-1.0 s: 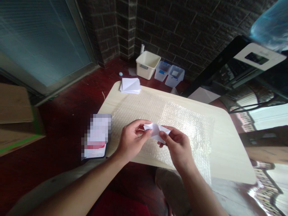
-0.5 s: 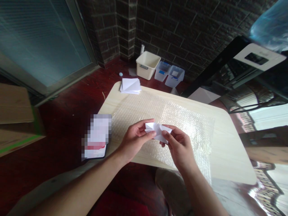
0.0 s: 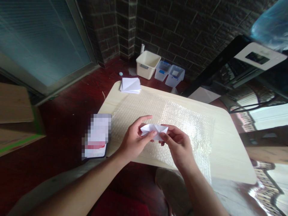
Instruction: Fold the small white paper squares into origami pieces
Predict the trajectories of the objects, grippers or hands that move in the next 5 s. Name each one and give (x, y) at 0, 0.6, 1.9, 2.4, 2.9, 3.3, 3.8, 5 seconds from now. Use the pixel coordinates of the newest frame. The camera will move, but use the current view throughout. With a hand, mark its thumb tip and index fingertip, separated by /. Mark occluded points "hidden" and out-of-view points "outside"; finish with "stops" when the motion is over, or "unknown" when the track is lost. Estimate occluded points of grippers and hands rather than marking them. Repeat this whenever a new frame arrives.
small folded white origami paper: (155, 131) (153, 130) (152, 131) (153, 132) (156, 136) (156, 146) (152, 144) (155, 133)
left hand: (158, 131)/(153, 117) (156, 130)/(152, 122) (156, 131)/(152, 122) (153, 130)/(150, 119) (155, 145)/(161, 146) (153, 134)/(153, 122) (160, 141)/(160, 132) (157, 132)/(153, 128)
right hand: (161, 133)/(161, 128) (158, 137)/(157, 131) (161, 138)/(161, 126) (160, 137)/(159, 136) (162, 142)/(158, 144) (164, 144)/(158, 144) (161, 143)/(158, 136) (164, 137)/(162, 139)

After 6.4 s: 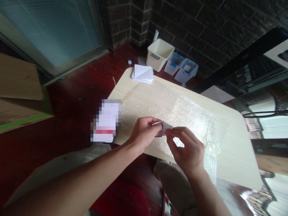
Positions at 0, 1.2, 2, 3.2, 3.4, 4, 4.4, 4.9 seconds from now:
small folded white origami paper: (163, 127) (168, 130) (170, 128) (171, 127) (172, 126) (174, 128) (175, 126) (176, 124)
left hand: (166, 125)/(165, 123) (171, 130)/(167, 124) (173, 127)/(169, 124) (172, 124)/(171, 117) (172, 124)/(171, 117) (171, 125)/(171, 116) (173, 123)/(170, 111) (174, 128)/(170, 121)
right hand: (171, 134)/(166, 135) (173, 133)/(171, 136) (177, 134)/(174, 135) (179, 132)/(179, 129) (179, 132)/(180, 128) (183, 133)/(184, 131) stops

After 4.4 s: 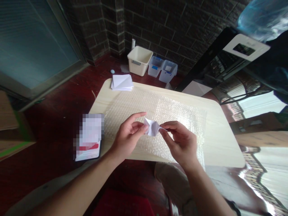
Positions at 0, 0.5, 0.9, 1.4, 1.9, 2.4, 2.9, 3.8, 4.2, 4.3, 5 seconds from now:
left hand: (150, 126)/(148, 114) (151, 130)/(148, 124) (147, 129)/(149, 127) (154, 132)/(149, 126) (156, 136)/(151, 133) (154, 133)/(152, 131) (151, 131)/(151, 131) (153, 136)/(153, 136) (155, 138)/(152, 133) (156, 138)/(154, 129) (150, 130)/(152, 126)
right hand: (162, 131)/(161, 129) (162, 130)/(162, 129) (162, 132)/(159, 131) (163, 132)/(161, 131) (163, 134)/(162, 133) (163, 134)/(163, 133) (162, 135)/(158, 134) (155, 139)/(150, 135) (158, 137)/(152, 135) (158, 137)/(152, 136) (160, 133)/(162, 125)

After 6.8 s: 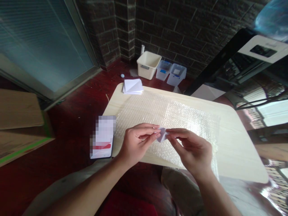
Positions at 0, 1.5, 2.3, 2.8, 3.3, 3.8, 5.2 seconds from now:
small folded white origami paper: (162, 134) (163, 135) (157, 129) (155, 128) (160, 127) (159, 127) (156, 132)
left hand: (159, 134)/(162, 133) (160, 130)/(158, 129) (150, 129)/(154, 122) (158, 128)/(154, 130) (161, 127)/(158, 130) (146, 115)/(155, 122) (156, 131)/(154, 132)
right hand: (168, 138)/(167, 135) (169, 132)/(167, 134) (164, 131)/(164, 130) (160, 130)/(161, 129) (165, 130)/(167, 131) (171, 133)/(168, 132) (165, 135)/(160, 135)

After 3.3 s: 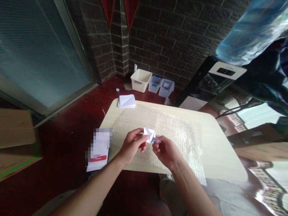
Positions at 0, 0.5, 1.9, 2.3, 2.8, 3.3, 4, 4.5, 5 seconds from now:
small folded white origami paper: (150, 136) (149, 136) (147, 140) stops
left hand: (150, 136)/(148, 138) (138, 126)/(146, 131) (146, 139)/(146, 140) (145, 140)/(144, 144) (146, 139)/(145, 142) (145, 138)/(148, 135) (145, 141)/(146, 141) stops
right hand: (155, 137)/(157, 138) (158, 140)/(156, 139) (154, 142)/(150, 142) (151, 141)/(148, 140) stops

